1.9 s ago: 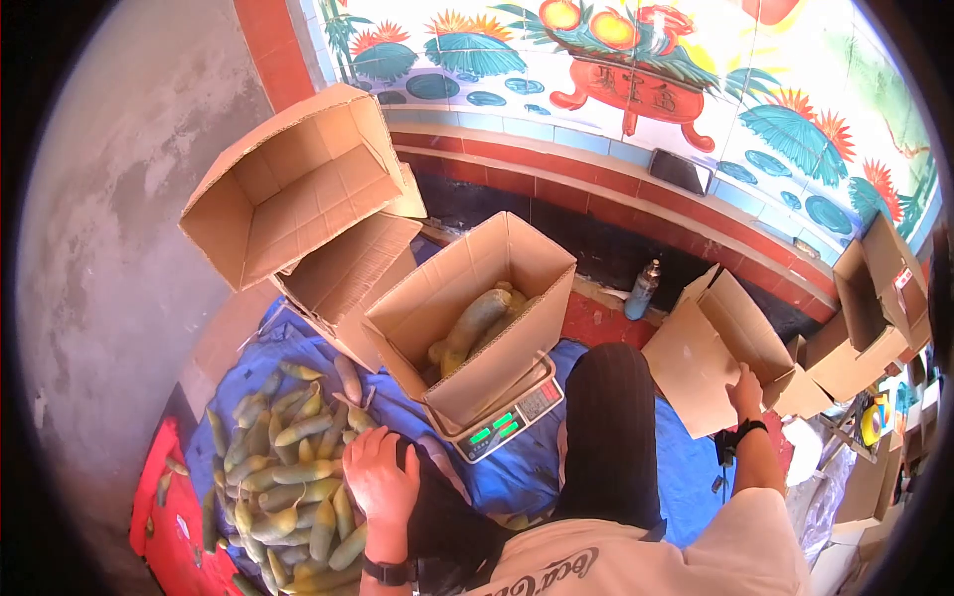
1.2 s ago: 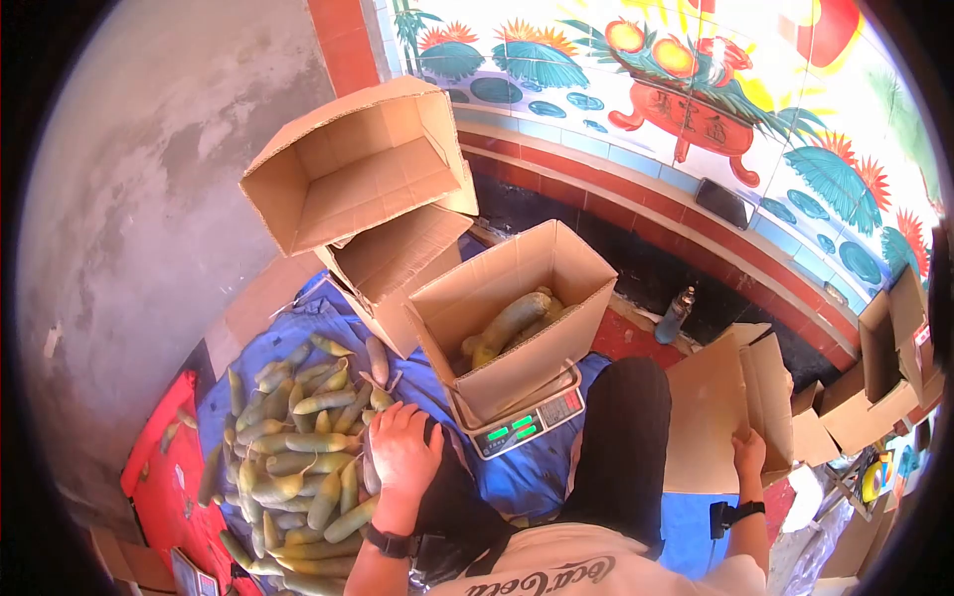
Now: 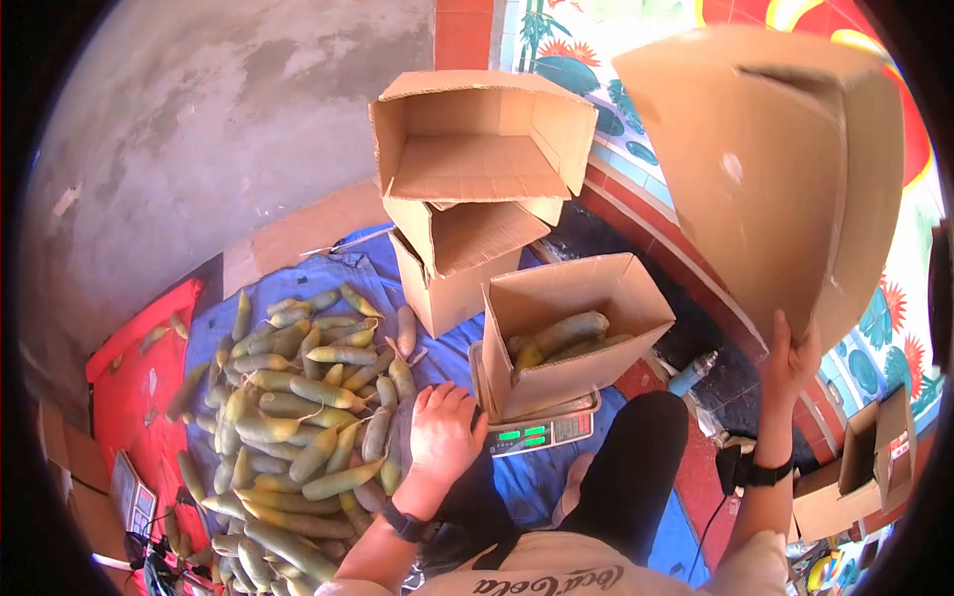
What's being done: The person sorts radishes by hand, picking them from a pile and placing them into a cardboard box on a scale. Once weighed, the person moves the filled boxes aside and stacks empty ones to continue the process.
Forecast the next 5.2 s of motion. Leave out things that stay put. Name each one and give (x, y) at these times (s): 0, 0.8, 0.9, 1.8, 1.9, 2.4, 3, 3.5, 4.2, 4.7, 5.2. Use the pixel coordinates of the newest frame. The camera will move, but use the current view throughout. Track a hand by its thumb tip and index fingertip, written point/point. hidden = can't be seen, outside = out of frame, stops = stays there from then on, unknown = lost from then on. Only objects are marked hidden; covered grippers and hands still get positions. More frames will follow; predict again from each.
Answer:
open cardboard box: (768, 186) (491, 27) (496, 32) (497, 46) (498, 56) stops
left hand: (482, 415)/(473, 402) (476, 409)/(466, 395) (478, 409)/(467, 395) (483, 411)/(473, 397) (482, 412)/(472, 398) (474, 412)/(467, 401) (474, 426)/(470, 411) (481, 441)/(480, 428) (484, 434)/(482, 423) (503, 353)/(491, 351) (502, 331)/(494, 342)
right hand: (782, 314)/(791, 298) (525, 83)/(522, 75) (527, 93)/(524, 81) (557, 131)/(552, 102) (563, 149)/(561, 119) (670, 322)/(673, 307) (684, 382)/(688, 376) (687, 392)/(688, 392) (648, 394)/(649, 388) (661, 295)/(667, 294) (651, 298)/(647, 296)

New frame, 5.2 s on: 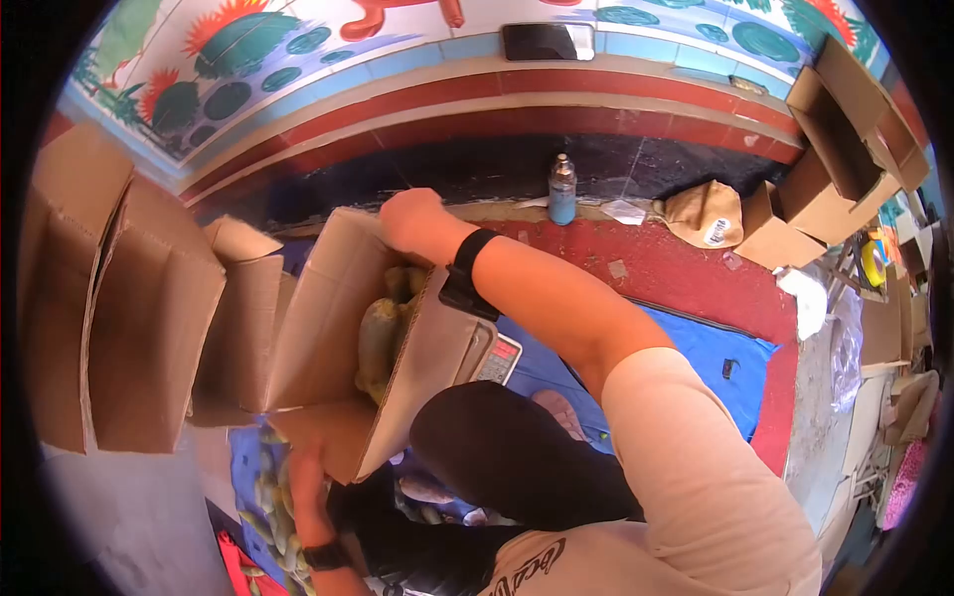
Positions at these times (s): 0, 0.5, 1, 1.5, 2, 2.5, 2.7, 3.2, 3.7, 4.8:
cardboard box filled with radishes: (380, 340) (412, 310) (627, 302) (709, 365) (710, 359) (710, 359) (710, 359) (705, 361) (758, 356) (817, 374)
left hand: (316, 436)/(326, 443) (297, 404)/(301, 404) (517, 343)/(509, 353) (632, 394)/(624, 407) (421, 470)/(434, 476) (381, 530)/(373, 527) (381, 532)/(370, 530) (383, 521)/(374, 519) (386, 508)/(377, 505) (384, 517)/(377, 515)
right hand: (399, 228)/(397, 226) (494, 206)/(503, 196) (740, 258)/(747, 256) (780, 347)/(786, 346) (767, 334)/(777, 322) (529, 288)/(527, 284) (553, 333)/(556, 329) (596, 350)/(599, 350) (667, 341)/(668, 339) (770, 426)/(772, 427)

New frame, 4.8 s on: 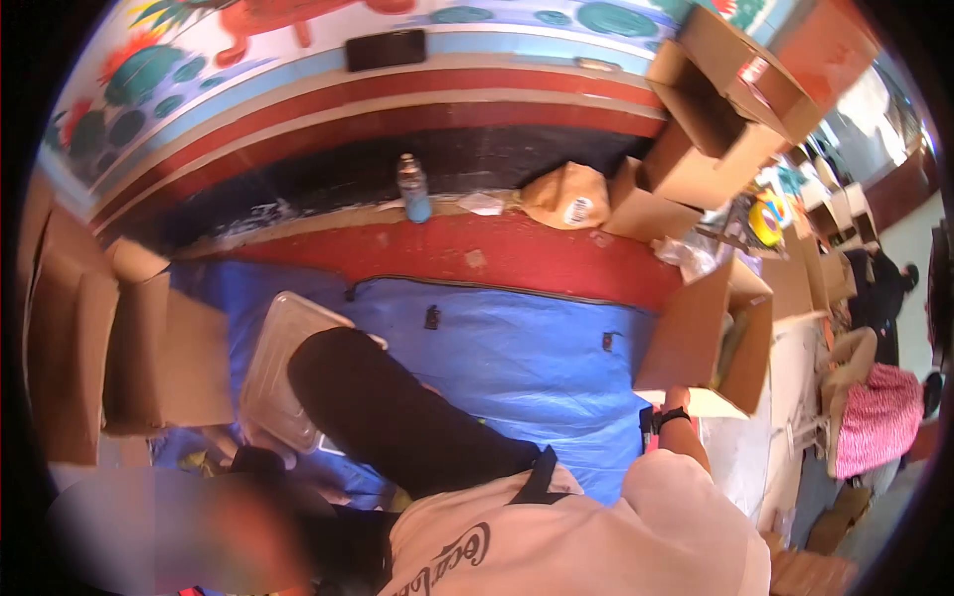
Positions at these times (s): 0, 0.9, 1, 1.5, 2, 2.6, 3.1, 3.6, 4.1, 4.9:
open cardboard box: hidden hidden hidden hidden hidden (107, 107) (207, 256) (227, 399) (206, 425) (192, 488)
left hand: (259, 503)/(253, 501) (228, 532)/(221, 528) (245, 528)/(234, 525) (255, 529)/(243, 528) (248, 535)/(238, 533) (251, 537)/(241, 535) (249, 532)/(239, 530) (248, 537)/(240, 536) stops
right hand: (667, 393)/(670, 394) (293, 354)/(286, 346) (293, 358)/(287, 351) unknown

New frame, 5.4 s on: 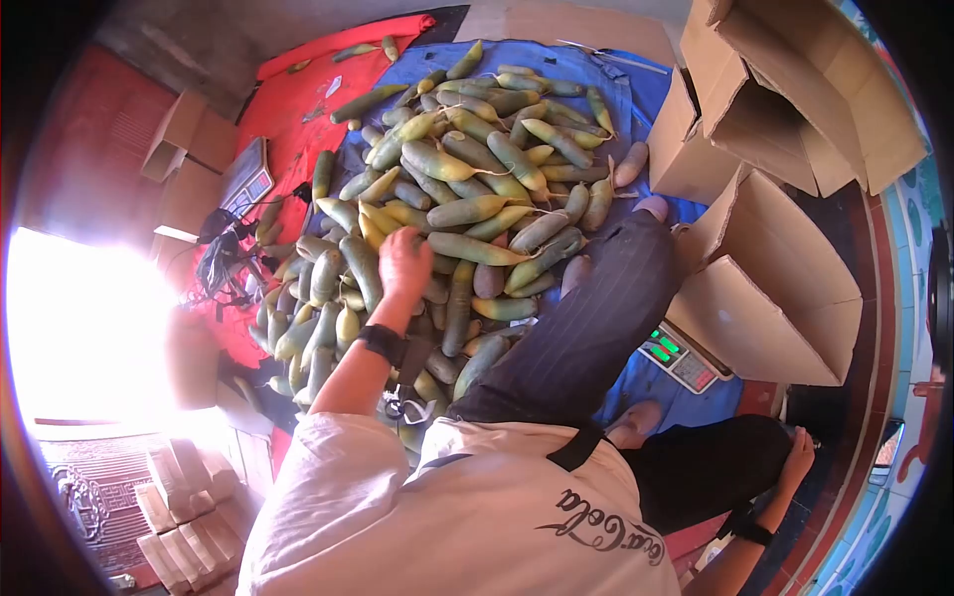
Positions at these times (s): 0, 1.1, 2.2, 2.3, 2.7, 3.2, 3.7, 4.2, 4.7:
long green radish: (364, 271) (412, 262) (726, 302) (776, 301) (833, 287) (754, 255) (762, 293) hidden hidden
left hand: (425, 245)/(414, 230) (434, 286)/(412, 256) (698, 346)/(704, 296) (700, 316)/(706, 268) (714, 278)/(736, 228) (705, 286)/(727, 255) (704, 288)/(729, 260) (707, 287)/(733, 259) (675, 240)/(699, 212)
right hand: (802, 430)/(796, 429) (799, 415)/(795, 412) (728, 433)/(772, 373) (766, 429)/(806, 376) (848, 358)/(864, 321) (761, 277)/(763, 269) (781, 305)/(782, 308) (797, 298)/(795, 290) (804, 378)/(816, 352)

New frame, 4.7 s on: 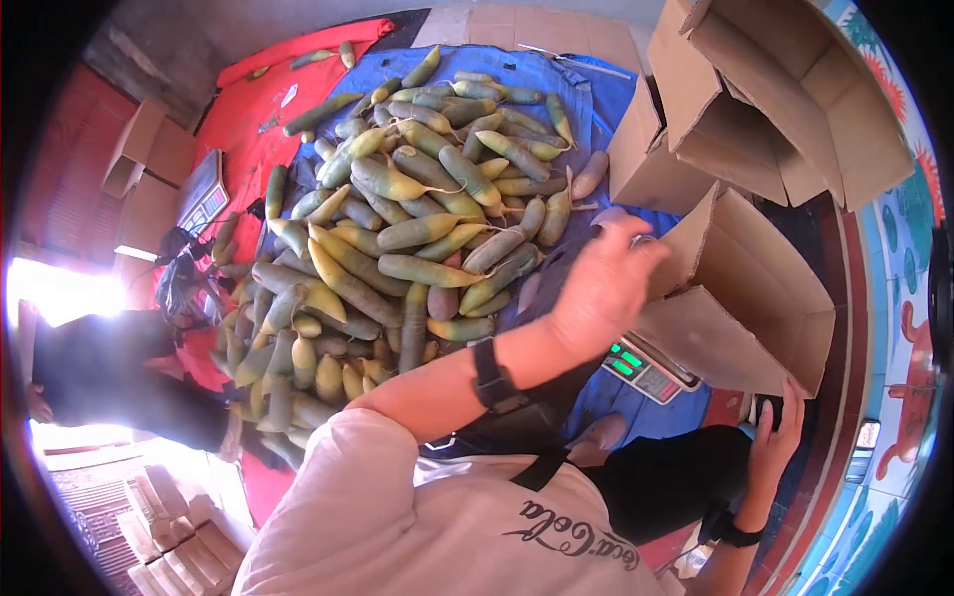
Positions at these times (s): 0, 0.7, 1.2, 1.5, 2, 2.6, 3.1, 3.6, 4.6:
green radish with yellow tip: (358, 262) (358, 262) (356, 262) (369, 276) (426, 224) (721, 359) (795, 336) (724, 330) hidden
left hand: (635, 278)/(662, 249) (343, 273)/(330, 248) (343, 264)/(318, 266) (369, 258)/(343, 251) (364, 212)/(351, 188) (704, 340)/(706, 302) (691, 345)/(717, 304) (679, 348)/(710, 312) (688, 322)/(718, 275)
right hand: (771, 405)/(784, 379) (756, 452)/(764, 441) (756, 446)/(762, 437) (755, 447)/(761, 438) (738, 432)/(755, 411) (712, 470)/(750, 425) (811, 386)/(825, 363) (741, 335)/(742, 324) (781, 437)/(786, 427)

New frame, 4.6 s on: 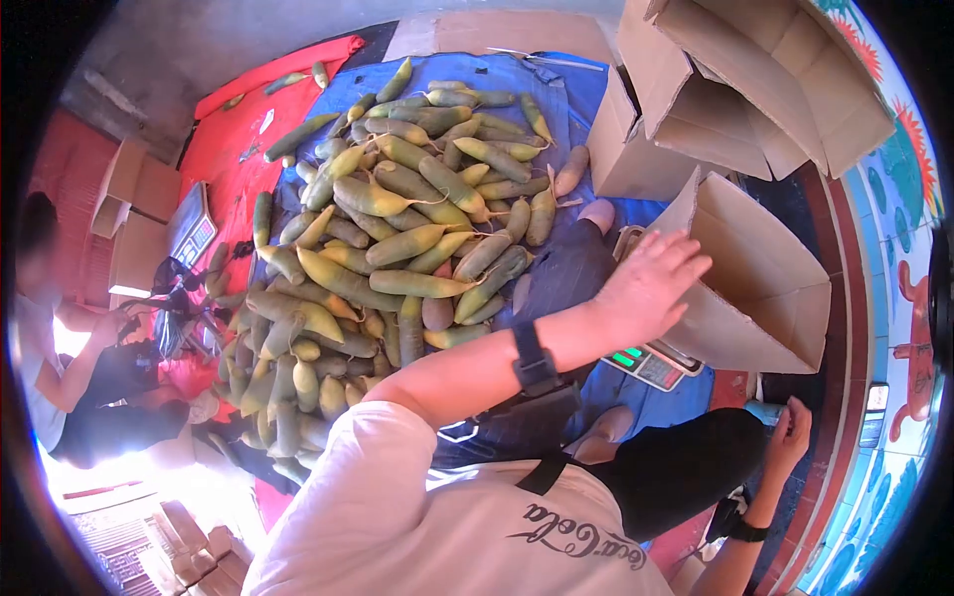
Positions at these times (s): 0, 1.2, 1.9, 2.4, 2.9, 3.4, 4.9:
green radish with yellow tip: (346, 282) (352, 282) (336, 283) (373, 301) (367, 313) (563, 394) (804, 313)
left hand: (681, 308)/(706, 258) (324, 268)/(302, 242) (311, 255)/(288, 244) (386, 299)/(371, 286) (354, 280)/(344, 276) (342, 322)/(346, 301) (679, 343)/(708, 281)
right hand: (789, 411)/(793, 401) (768, 420)/(770, 413) (768, 416)/(770, 412) (767, 423)/(769, 419) (770, 438)/(770, 434) (712, 452)/(745, 415) (826, 365)/(847, 345)

